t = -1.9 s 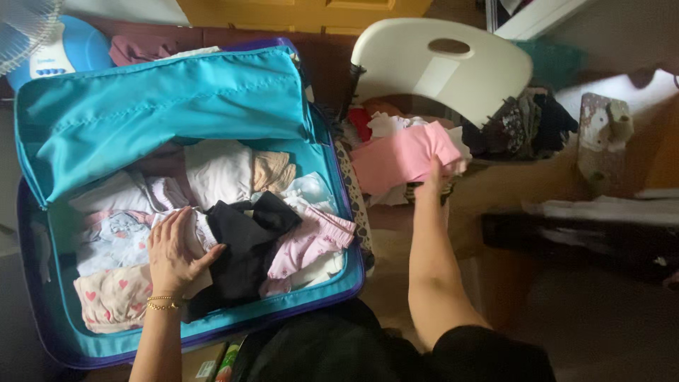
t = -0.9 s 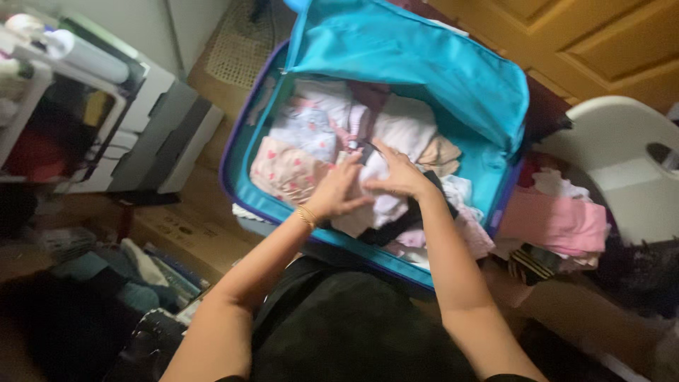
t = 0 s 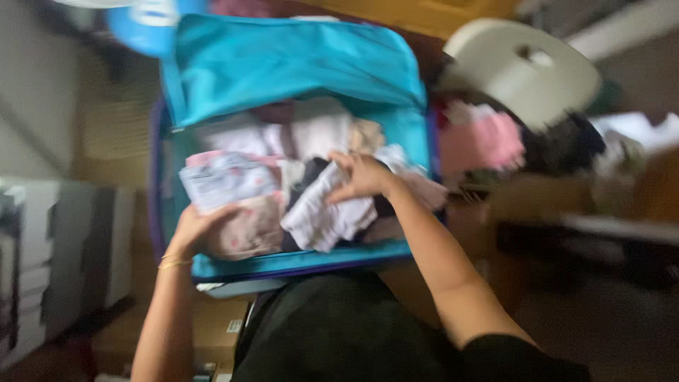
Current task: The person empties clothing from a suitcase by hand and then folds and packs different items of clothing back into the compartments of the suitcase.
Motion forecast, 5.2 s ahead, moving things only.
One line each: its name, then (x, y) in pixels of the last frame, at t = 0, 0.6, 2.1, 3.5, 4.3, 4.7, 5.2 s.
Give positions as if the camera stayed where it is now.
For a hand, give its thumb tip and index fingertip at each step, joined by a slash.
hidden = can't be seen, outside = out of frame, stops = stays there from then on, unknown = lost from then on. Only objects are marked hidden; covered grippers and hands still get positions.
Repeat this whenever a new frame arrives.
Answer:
black garment and small white garment bundle: (331, 204) (534, 110) (476, 149) stops
white and beige folded garments: (332, 132) (332, 132) (332, 132) (331, 129) (498, 127) (500, 119) (476, 120)
dusty pink and lavender garment bundle: (249, 134) (249, 134) (249, 134) (249, 134) (262, 133) (280, 142) (341, 139)
peach heart-print and pale blue clothes stack: (236, 204) (240, 204) (258, 200) stops
left hand: (234, 211)/(230, 203) (233, 204)/(227, 196) (224, 199)/(206, 189) (250, 163)/(221, 148) (241, 146)/(235, 137) (266, 171)/(258, 147) (334, 150)/(343, 112)
right hand: (337, 206)/(332, 159) (568, 125)/(552, 116) (421, 135)/(441, 122) (339, 149)/(350, 134) (509, 123)/(530, 125) (482, 113)/(524, 104) (346, 149)/(351, 106)

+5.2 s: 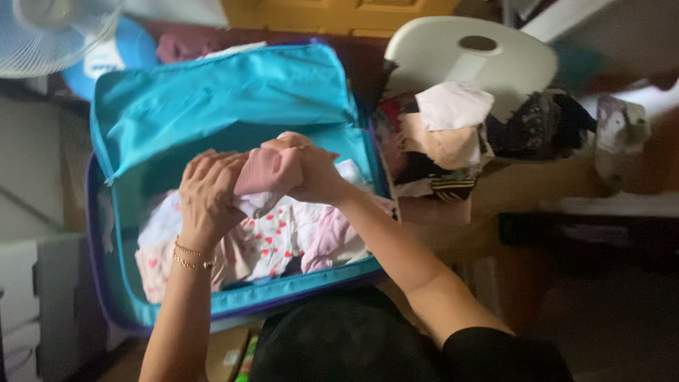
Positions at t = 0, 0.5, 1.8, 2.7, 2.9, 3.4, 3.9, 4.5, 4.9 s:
dusty pink and lavender garment bundle: (265, 175) (560, 97) (438, 68) (415, 87) stops
peach heart-print and pale blue clothes stack: (175, 253) (175, 253) (196, 243) (173, 249) (169, 255) (170, 241) (262, 208) (459, 73) (449, 71)
left hand: (251, 191)/(246, 156) (187, 227)/(157, 205) (177, 247)/(163, 254) (156, 259)/(163, 244) (156, 267)/(168, 250) (170, 271)/(172, 249) (217, 244)/(212, 217) (262, 243)/(231, 220) (254, 240)/(219, 227)
right hand: (274, 184)/(271, 141) (582, 111)/(567, 97) (450, 57)/(489, 48) (203, 221)/(211, 187) (190, 246)/(205, 204) (205, 240)/(209, 196) (305, 205)/(298, 182) (488, 66)/(489, 76) (468, 71)/(499, 63)

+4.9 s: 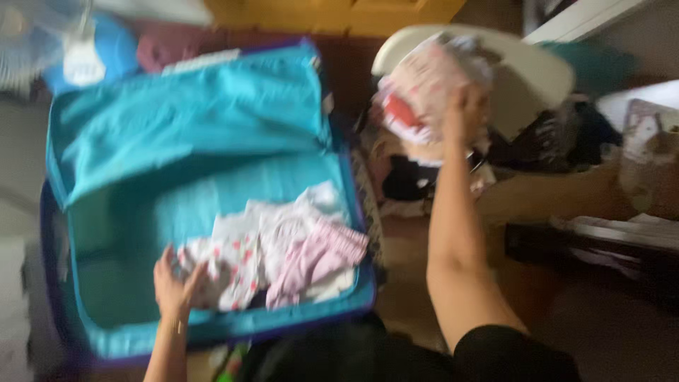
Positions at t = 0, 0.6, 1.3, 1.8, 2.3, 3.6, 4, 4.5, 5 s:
peach heart-print and pale blue clothes stack: (435, 85) (421, 71) stops
white shorts with red strawberry print: (223, 271) (207, 275) (304, 161) (468, 70) (456, 57) stops
light pink and white clothes stack: (311, 253) (311, 253) (311, 253) (311, 253) (311, 253) (302, 233) (494, 154) (494, 135) (489, 121)
light gray and dark garment bundle: (233, 225) (233, 225) (233, 225) (233, 225) (237, 240) (233, 263) (256, 247) (262, 233) (261, 235)
small blue garment: hidden hidden hidden (440, 38) (430, 25) stops
left hand: (208, 263)/(172, 247) (190, 274)/(194, 251) (225, 264)/(207, 240) (226, 236)/(216, 230) (237, 229)/(224, 219) (237, 252)/(232, 236) (232, 254)/(223, 226) (239, 248)/(225, 228) (241, 249)/(234, 234)
right hand: (456, 87)/(492, 79) (207, 278)/(184, 225) (306, 188)/(318, 157) (498, 61)/(511, 61) (359, 160)/(369, 129) (328, 244)/(331, 206) (524, 174)/(521, 155) (525, 132)/(515, 135) (497, 108)/(503, 112)

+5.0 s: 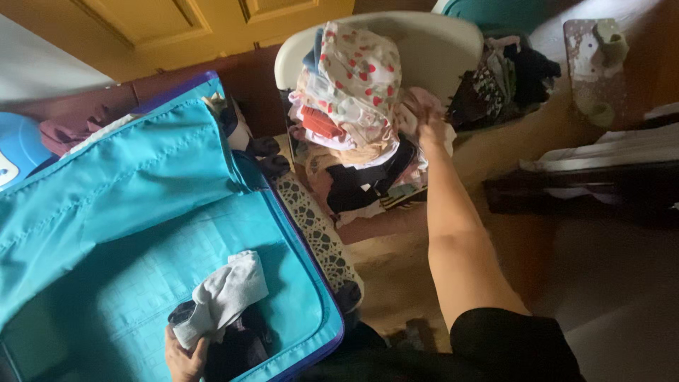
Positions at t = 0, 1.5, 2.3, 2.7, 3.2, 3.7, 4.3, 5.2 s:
white shorts with red strawberry print: (359, 72) (359, 72) (359, 72) (359, 72) (359, 72) (358, 77) (400, 49) (254, 259)
light pink and white clothes stack: (422, 119) (373, 194) hidden hidden hidden hidden hidden hidden
light gray and dark garment bundle: (225, 313) (229, 308) (427, 144) (431, 153) (419, 156) stops
left hand: (208, 334)/(197, 321) (198, 360)/(177, 342) (248, 346)/(219, 313) (244, 336)/(218, 310) (242, 342)/(220, 313) (238, 341)/(221, 315) (243, 340)/(230, 316) (210, 332)/(233, 281)
right hand: (423, 108)/(431, 107) (226, 314)/(207, 299) (438, 135)/(448, 133) (446, 128)/(474, 125) (421, 120)/(433, 110) (354, 94)/(357, 90) (408, 57)/(405, 55) (215, 333)/(214, 308)

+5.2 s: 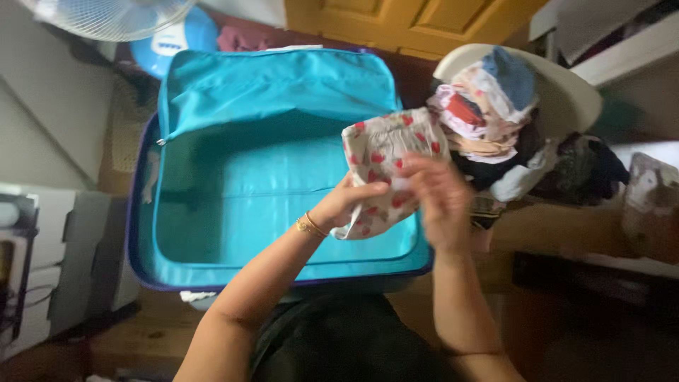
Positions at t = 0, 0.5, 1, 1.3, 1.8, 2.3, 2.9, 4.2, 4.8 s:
white shorts with red strawberry print: (390, 170) (331, 175) (316, 175) (302, 162) (279, 189) (289, 192) (266, 186) (221, 144) (215, 154)
small blue garment: (509, 76) (509, 76) (509, 76) (509, 76) (509, 76) (509, 76) (509, 76) (509, 74) (443, 75)
left hand: (382, 186)/(394, 167) (307, 181)/(309, 166) (285, 173)/(295, 167) (280, 155)/(289, 149) (271, 235)/(268, 228) (272, 198)/(258, 185) (251, 200)/(234, 202) (273, 155)/(253, 136) (340, 143)/(360, 138)
right hand: (415, 172)/(413, 160) (354, 176)/(353, 163) (328, 166)/(317, 157) (309, 146)/(315, 131) (310, 226)/(304, 219) (300, 182)/(315, 159) (280, 191)/(291, 176) (517, 96)/(524, 102) (459, 111)/(467, 111)

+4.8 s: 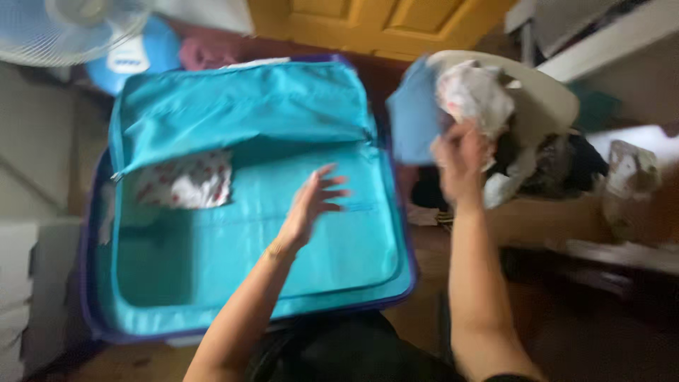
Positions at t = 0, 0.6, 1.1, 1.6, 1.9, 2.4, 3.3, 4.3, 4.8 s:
small blue garment: (416, 111) (325, 218) (307, 224) (295, 231) (301, 218) (310, 215) (337, 171) (344, 163) (344, 163)
small off-white garment: (483, 93) (483, 93) (483, 93) (483, 93) (483, 93) (483, 93) (483, 93) (515, 95) (510, 113)
left hand: (312, 177)/(335, 168) (298, 217)/(318, 204) (286, 204)/(298, 200) (264, 185)/(284, 179) (292, 203)/(295, 190) (305, 204)/(304, 189) (357, 190)/(355, 166) (354, 193)/(348, 171) (348, 195)/(347, 180)
right hand: (437, 143)/(445, 142) (343, 205)/(345, 177) (338, 224)/(311, 202) (331, 279)/(328, 266) (325, 231)/(330, 228) (328, 199)/(341, 184) (463, 149)/(460, 149) (536, 100)/(541, 97) (457, 114)/(482, 84)

